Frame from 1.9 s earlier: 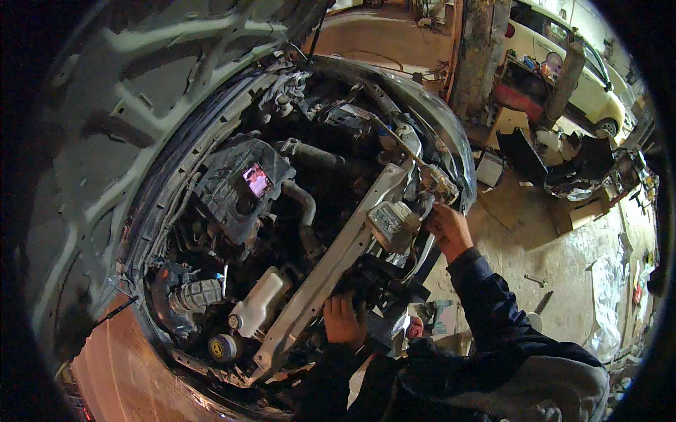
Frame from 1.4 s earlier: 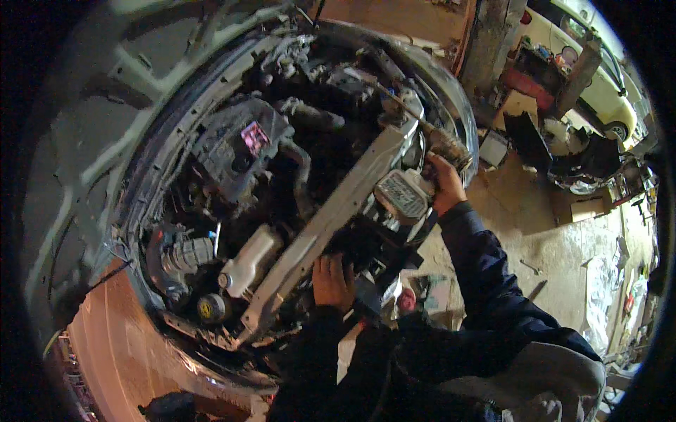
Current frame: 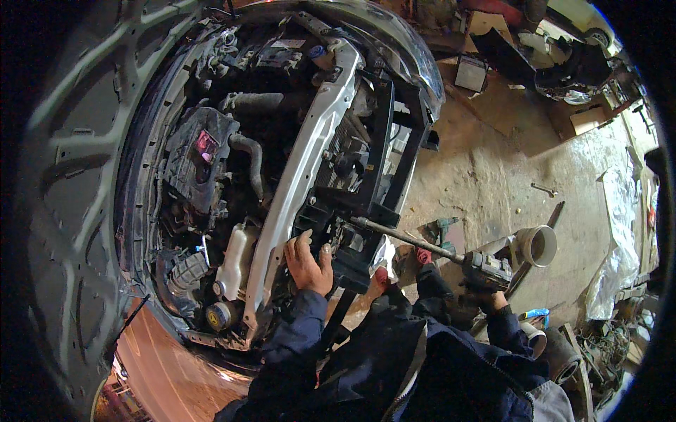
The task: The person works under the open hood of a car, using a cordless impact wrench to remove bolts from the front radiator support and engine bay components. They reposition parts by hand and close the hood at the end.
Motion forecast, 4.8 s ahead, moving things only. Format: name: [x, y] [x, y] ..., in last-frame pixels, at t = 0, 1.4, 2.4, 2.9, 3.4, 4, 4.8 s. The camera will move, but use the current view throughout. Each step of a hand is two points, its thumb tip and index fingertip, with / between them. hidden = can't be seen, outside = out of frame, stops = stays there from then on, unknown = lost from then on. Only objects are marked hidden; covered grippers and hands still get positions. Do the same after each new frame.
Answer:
cordless impact wrench with long extension: [484, 270] [472, 264] [471, 265] [469, 269] [466, 274] [479, 270] [482, 271]
left hand: [327, 246]/[310, 232] [334, 246]/[311, 232] [333, 247]/[311, 231] [332, 247]/[311, 231] [333, 247]/[310, 232] [331, 247]/[309, 231] [304, 276]/[305, 262]
right hand: [470, 290]/[465, 279] [457, 283]/[453, 273] [456, 286]/[455, 277] [453, 286]/[451, 278] [454, 286]/[451, 276] [472, 275]/[466, 266] [476, 280]/[470, 269]

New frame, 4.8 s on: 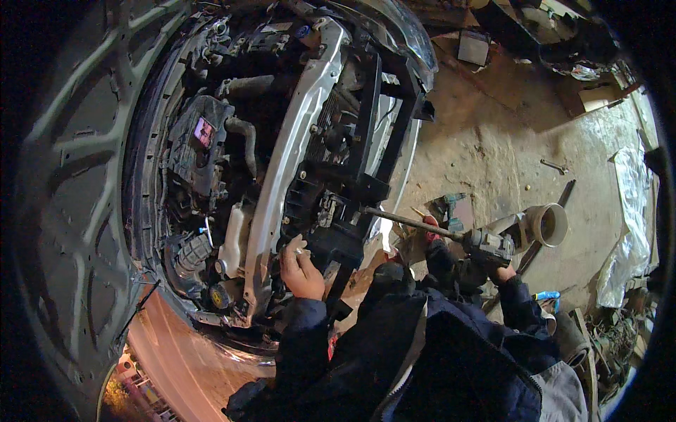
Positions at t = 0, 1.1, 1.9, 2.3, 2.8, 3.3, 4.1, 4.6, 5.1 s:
cordless impact wrench with long extension: [486, 247] [465, 252] [463, 250] [460, 246] [456, 256] [452, 252] [444, 250] [447, 253] [453, 252]
left hand: [299, 251]/[299, 237] [306, 244]/[305, 230] [304, 244]/[305, 230] [304, 245]/[304, 230] [300, 242]/[300, 229] [293, 241]/[287, 228] [289, 241]/[285, 229] [285, 241]/[283, 233] [303, 247]/[301, 238]
right hand: [479, 256]/[474, 245] [450, 273]/[448, 261] [447, 275]/[447, 261] [448, 269]/[444, 258] [441, 273]/[440, 259] [437, 270]/[436, 256] [432, 266]/[431, 254] [432, 265]/[431, 253] [442, 267]/[437, 256]

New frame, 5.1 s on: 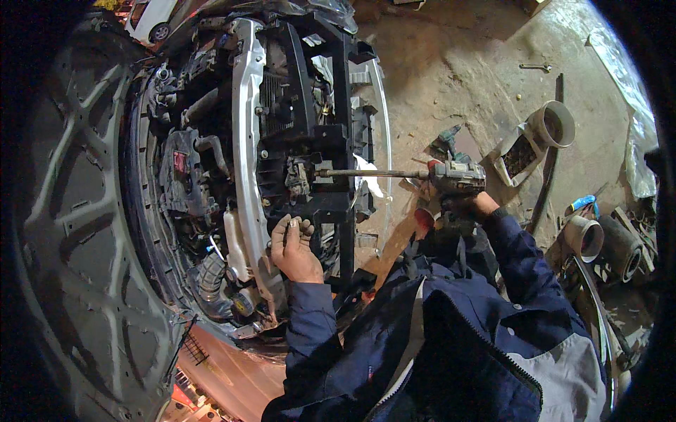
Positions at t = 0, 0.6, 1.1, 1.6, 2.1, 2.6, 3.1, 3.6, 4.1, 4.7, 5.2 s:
cordless impact wrench with long extension: [456, 177] [480, 194] [476, 194] [498, 188] [500, 106] [477, 65] [349, 16] [236, 40] [230, 44] stops
small metal bolt: [293, 223] [305, 208] [307, 210] [301, 212] [302, 202] [311, 207] [318, 206] [320, 204] hidden hidden hidden
left hand: [292, 223]/[288, 215] [298, 213]/[295, 210] [303, 214]/[300, 210] [305, 211]/[297, 206] [309, 201]/[302, 204] [313, 204]/[314, 204] [319, 202]/[313, 203] [320, 204]/[329, 206] [318, 201]/[322, 205] [321, 202]/[324, 209] [322, 201]/[318, 207]
right hand: [451, 198]/[443, 189] [471, 219]/[464, 206] [472, 221]/[464, 210] [484, 208]/[477, 196] [490, 134]/[484, 130] [478, 97]/[471, 93] [391, 35]/[382, 48] [269, 35]/[271, 53] [264, 31]/[267, 46] [265, 37]/[266, 50] [264, 37]/[267, 50]

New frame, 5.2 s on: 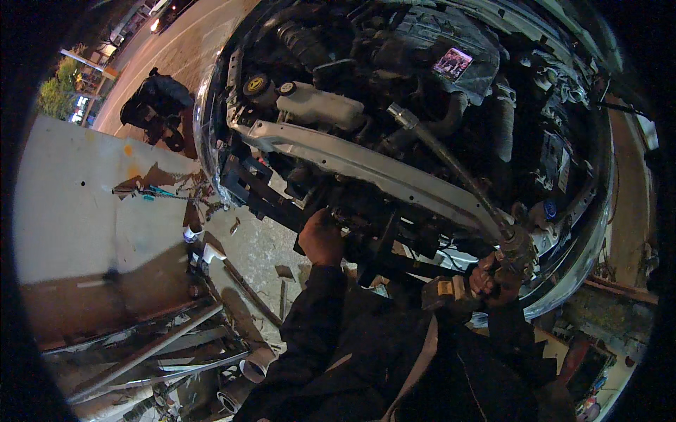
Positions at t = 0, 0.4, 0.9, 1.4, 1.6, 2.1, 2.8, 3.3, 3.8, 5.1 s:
cordless impact wrench with long extension: [513, 253] [513, 251] [513, 250] [511, 254] [510, 253] [504, 247] [456, 155] [460, 156] [452, 157] [452, 157]
left hand: [331, 219]/[328, 210] [329, 217]/[330, 209] [332, 218]/[329, 211] [331, 217]/[328, 211] [337, 218]/[329, 212] [334, 218]/[328, 214] [335, 220]/[332, 212] [334, 220]/[335, 212] [338, 221]/[337, 210] [350, 222]/[347, 215]
right hand: [501, 275]/[489, 265] [500, 277]/[489, 265] [496, 279]/[485, 267] [488, 276]/[482, 263] [489, 277]/[483, 263] [484, 267]/[472, 260] [441, 171]/[434, 179] [446, 177]/[446, 175] [388, 224]/[395, 208] [355, 228]/[350, 217]

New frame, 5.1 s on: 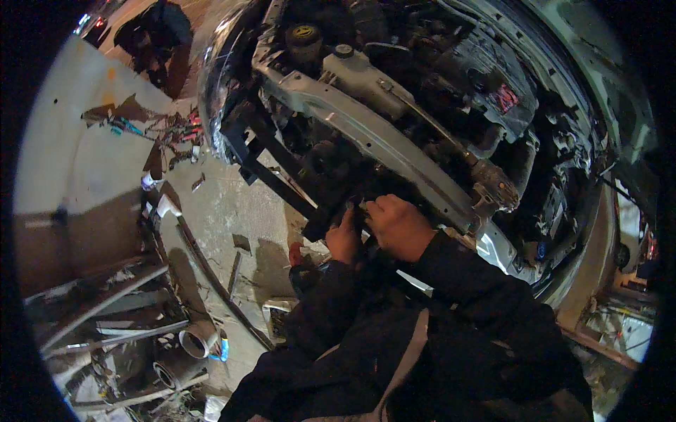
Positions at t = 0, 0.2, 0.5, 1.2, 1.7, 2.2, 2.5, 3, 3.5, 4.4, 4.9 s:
left hand: [355, 213]/[350, 204] [359, 213]/[356, 203] [363, 210]/[358, 203] [348, 200]/[351, 212] [342, 208]/[338, 197] [343, 207]/[333, 197] [346, 215]/[336, 201] [337, 195]/[338, 201] [348, 214]/[343, 203] [355, 214]/[348, 200] [340, 202]/[330, 191]
right hand: [373, 223]/[369, 210] [375, 220]/[371, 208] [376, 218]/[373, 208] [368, 227]/[364, 211] [357, 220]/[356, 210] [356, 219]/[357, 210] [356, 220]/[356, 210] [353, 218]/[353, 209] [355, 221]/[356, 212] [354, 220]/[356, 212] [339, 207]/[342, 203]

